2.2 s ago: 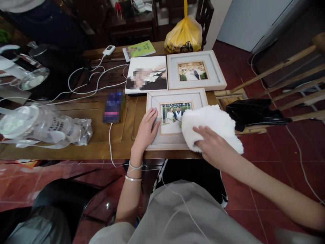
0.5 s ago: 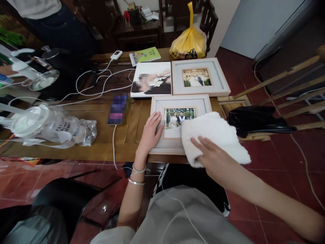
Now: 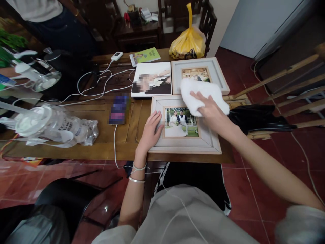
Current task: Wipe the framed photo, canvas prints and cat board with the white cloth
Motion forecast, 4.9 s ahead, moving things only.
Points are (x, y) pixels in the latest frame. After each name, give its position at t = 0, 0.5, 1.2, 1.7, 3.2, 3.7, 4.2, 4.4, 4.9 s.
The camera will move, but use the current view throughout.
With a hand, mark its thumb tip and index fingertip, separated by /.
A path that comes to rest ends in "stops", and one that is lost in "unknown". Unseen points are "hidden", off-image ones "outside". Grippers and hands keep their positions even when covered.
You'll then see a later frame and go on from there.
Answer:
white cloth: (204, 97) (205, 130) (204, 102) (204, 146) (200, 101) (202, 138) (196, 99) (197, 109) (197, 127)
right hand: (206, 115)/(191, 115) (202, 150)/(194, 152) (199, 117)/(190, 119) (201, 165)/(191, 167) (194, 113)/(185, 115) (197, 156)/(186, 156) (192, 113)/(183, 112) (193, 126)/(183, 126) (195, 143)/(182, 143)

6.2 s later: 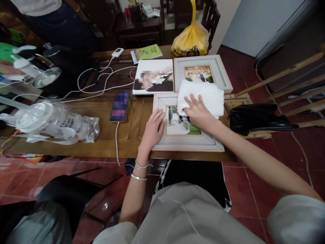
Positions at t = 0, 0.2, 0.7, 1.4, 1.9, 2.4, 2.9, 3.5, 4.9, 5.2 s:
white cloth: (200, 99) (203, 111) (201, 124) (197, 137) (180, 104) (185, 135) (228, 138) (233, 141) (179, 89) (176, 92)
left hand: (165, 122)/(168, 113) (165, 122)/(168, 113) (165, 122)/(168, 113) (164, 120)/(166, 111) (162, 119)/(161, 105) (162, 118)/(165, 108) (163, 121)/(167, 112) stops
right hand: (193, 111)/(184, 110) (196, 126)/(187, 125) (198, 141)/(186, 140) (190, 155)/(178, 154) (166, 116)/(163, 117) (172, 152)/(168, 153) (207, 153)/(202, 153) (214, 159)/(210, 162) (173, 106)/(166, 107) (166, 105)/(164, 108)

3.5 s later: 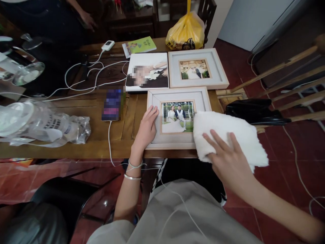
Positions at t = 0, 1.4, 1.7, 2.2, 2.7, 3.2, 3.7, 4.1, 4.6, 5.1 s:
white cloth: (229, 138) (174, 85) (171, 88) (223, 88) (225, 120) (212, 94) (214, 135) (202, 93) (212, 140) (201, 92)
right hand: (210, 156)/(206, 160) (168, 103)/(161, 104) (161, 102)/(159, 105) (209, 100)/(202, 106) (218, 138)/(214, 144) (201, 106)/(194, 105) (207, 155)/(196, 153) (193, 106)/(186, 106) (201, 156)/(194, 158) (190, 106)/(186, 106)

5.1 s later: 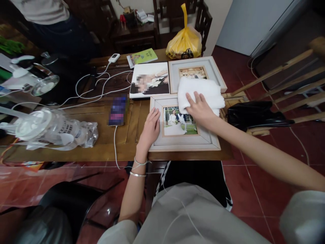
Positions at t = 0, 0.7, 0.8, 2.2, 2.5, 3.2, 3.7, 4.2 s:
white cloth: (200, 96) (195, 112) (192, 97) (187, 122) (180, 134) (179, 132) (174, 139) (184, 141)
left hand: (158, 120)/(163, 112) (160, 120)/(163, 111) (160, 120)/(163, 111) (159, 120)/(163, 111) (156, 117)/(160, 106) (152, 117)/(159, 106) (158, 117)/(162, 110) (157, 116)/(162, 110)
right hand: (190, 110)/(186, 110) (186, 126)/(180, 125) (184, 111)/(178, 111) (178, 138)/(172, 138) (168, 151)/(165, 151) (165, 148)/(162, 147) (157, 155)/(158, 154) (166, 157)/(166, 155)

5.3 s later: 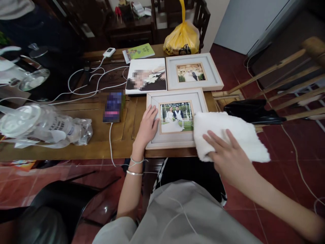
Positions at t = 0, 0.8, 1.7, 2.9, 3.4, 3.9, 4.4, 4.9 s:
white cloth: (227, 136) (166, 89) (220, 112) (203, 135) (194, 94) (199, 133) (195, 101) (192, 117)
right hand: (213, 154)/(206, 158) (162, 105)/(157, 106) (213, 128)/(208, 133) (196, 153)/(188, 152) (186, 109)/(181, 110) (193, 149)/(185, 148) (185, 117)/(180, 119) (185, 133)/(175, 131)

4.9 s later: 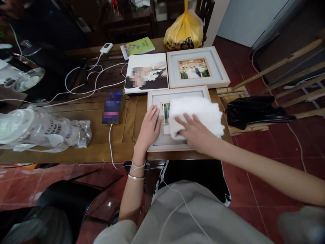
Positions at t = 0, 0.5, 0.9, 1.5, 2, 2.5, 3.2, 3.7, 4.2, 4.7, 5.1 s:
white cloth: (196, 117) (195, 115) (188, 122) (190, 131) (174, 100) (176, 122) (176, 90) (197, 82) (231, 125) (218, 94) (235, 133)
left hand: (162, 119)/(162, 108) (162, 119)/(162, 108) (160, 119)/(162, 108) (159, 118)/(162, 107) (154, 119)/(153, 101) (150, 120)/(153, 100) (157, 119)/(164, 109) stops
right hand: (188, 134)/(178, 133) (186, 133)/(179, 133) (182, 138)/(173, 137) (179, 148)/(173, 146) (163, 114)/(158, 114) (163, 141)/(160, 140) (171, 106)/(164, 108) (185, 100)/(182, 103) (226, 146)/(214, 151) (210, 111)/(200, 111) (217, 152)/(211, 152)

